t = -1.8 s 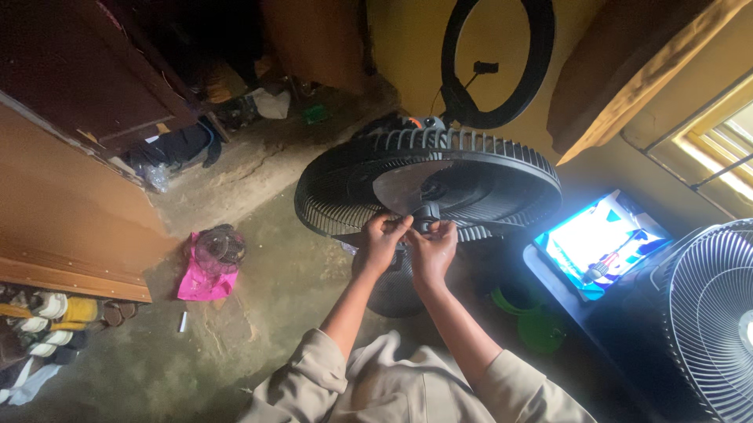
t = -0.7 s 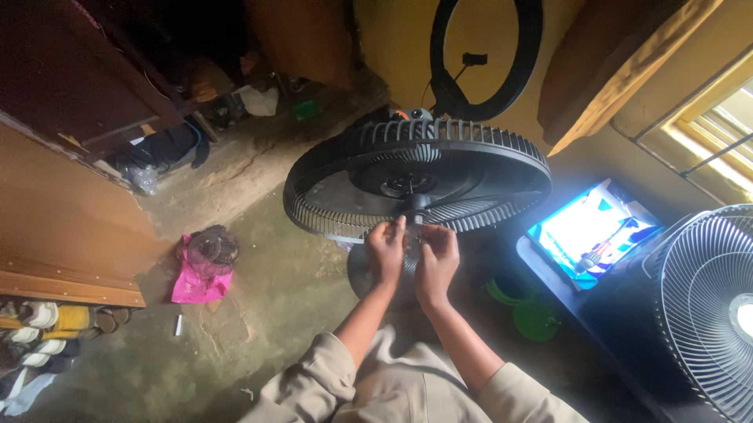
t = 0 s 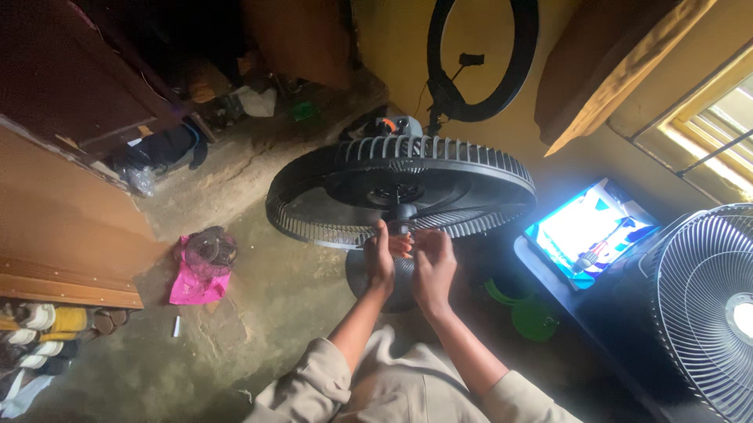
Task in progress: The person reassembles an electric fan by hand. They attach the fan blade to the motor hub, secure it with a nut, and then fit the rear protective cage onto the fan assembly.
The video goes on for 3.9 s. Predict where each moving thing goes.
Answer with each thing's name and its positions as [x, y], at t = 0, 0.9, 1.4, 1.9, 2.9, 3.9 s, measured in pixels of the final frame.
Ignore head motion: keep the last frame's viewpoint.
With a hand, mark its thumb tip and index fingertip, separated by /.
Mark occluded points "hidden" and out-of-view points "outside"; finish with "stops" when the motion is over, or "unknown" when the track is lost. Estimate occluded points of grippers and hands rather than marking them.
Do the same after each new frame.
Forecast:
left hand: [378, 222]/[406, 238] [382, 238]/[387, 233] [393, 235]/[398, 247] [411, 235]/[400, 245] [398, 230]/[407, 244] [392, 239]/[413, 248]
right hand: [420, 248]/[420, 234] [414, 252]/[416, 231] [415, 254]/[413, 236] [429, 247]/[433, 214] [417, 235]/[420, 219] [427, 234]/[426, 222]

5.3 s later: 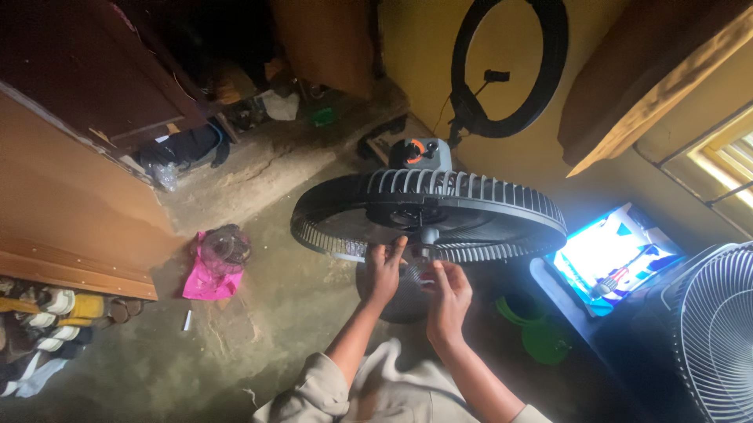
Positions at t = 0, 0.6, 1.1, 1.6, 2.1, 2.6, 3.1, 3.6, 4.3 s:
left hand: [404, 247]/[402, 243] [410, 246]/[411, 237] [409, 246]/[409, 247] [411, 246]/[412, 253] [414, 245]/[417, 232] [411, 247]/[413, 234] [418, 262]/[390, 241] [454, 335]/[460, 320] [422, 322]/[426, 316]
right hand: [440, 259]/[433, 259] [434, 255]/[411, 261] [429, 255]/[409, 264] [431, 256]/[413, 264] [431, 253]/[419, 265] [422, 255]/[419, 274] [443, 279]/[461, 249] [408, 343]/[407, 327] [417, 348]/[416, 341]

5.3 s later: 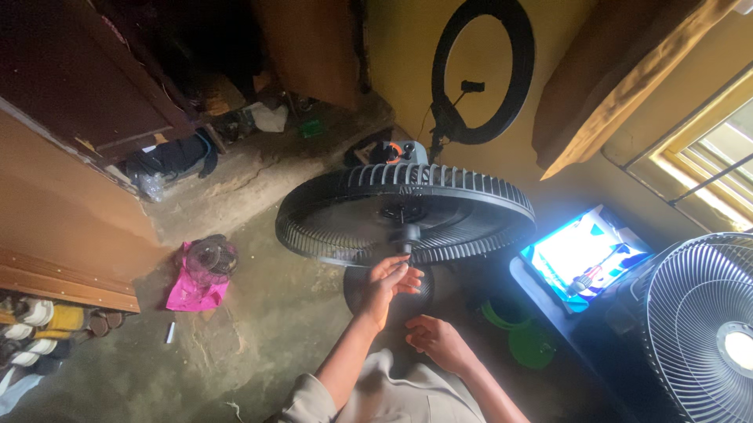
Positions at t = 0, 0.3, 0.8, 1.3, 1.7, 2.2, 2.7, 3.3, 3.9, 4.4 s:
right hand: [409, 340]/[407, 329] [409, 339]/[409, 328] [410, 338]/[410, 327] [410, 344]/[410, 334] [409, 345]/[408, 334] [409, 343]/[407, 332] [410, 342]/[409, 332] [411, 340]/[409, 329] [411, 307]/[409, 286] [412, 302]/[405, 279]

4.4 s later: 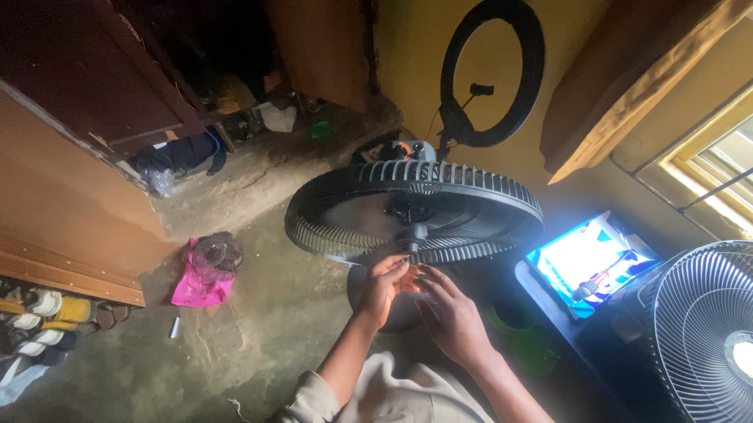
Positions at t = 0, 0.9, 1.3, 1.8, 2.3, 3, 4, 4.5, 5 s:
left hand: [403, 264]/[411, 256] [402, 258]/[412, 258] [403, 258]/[413, 255] [405, 254]/[417, 255] [398, 253]/[416, 249] [424, 270]/[424, 263] [404, 263]/[409, 257] stops
right hand: [420, 304]/[413, 281] [413, 306]/[403, 270] [414, 299]/[400, 258] [420, 293]/[408, 247] [400, 299]/[380, 263] [421, 364]/[406, 346] [427, 367]/[422, 357] stops

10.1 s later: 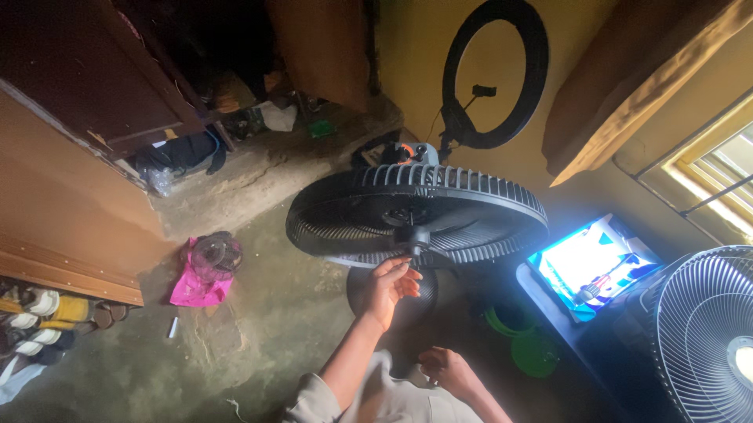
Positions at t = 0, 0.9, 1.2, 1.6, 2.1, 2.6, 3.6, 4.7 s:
right hand: [425, 369]/[423, 360] [426, 369]/[425, 360] [428, 367]/[425, 356] [426, 336]/[423, 317] [416, 316]/[408, 290] [407, 312]/[399, 284] [425, 345]/[413, 335] [428, 364]/[425, 352]

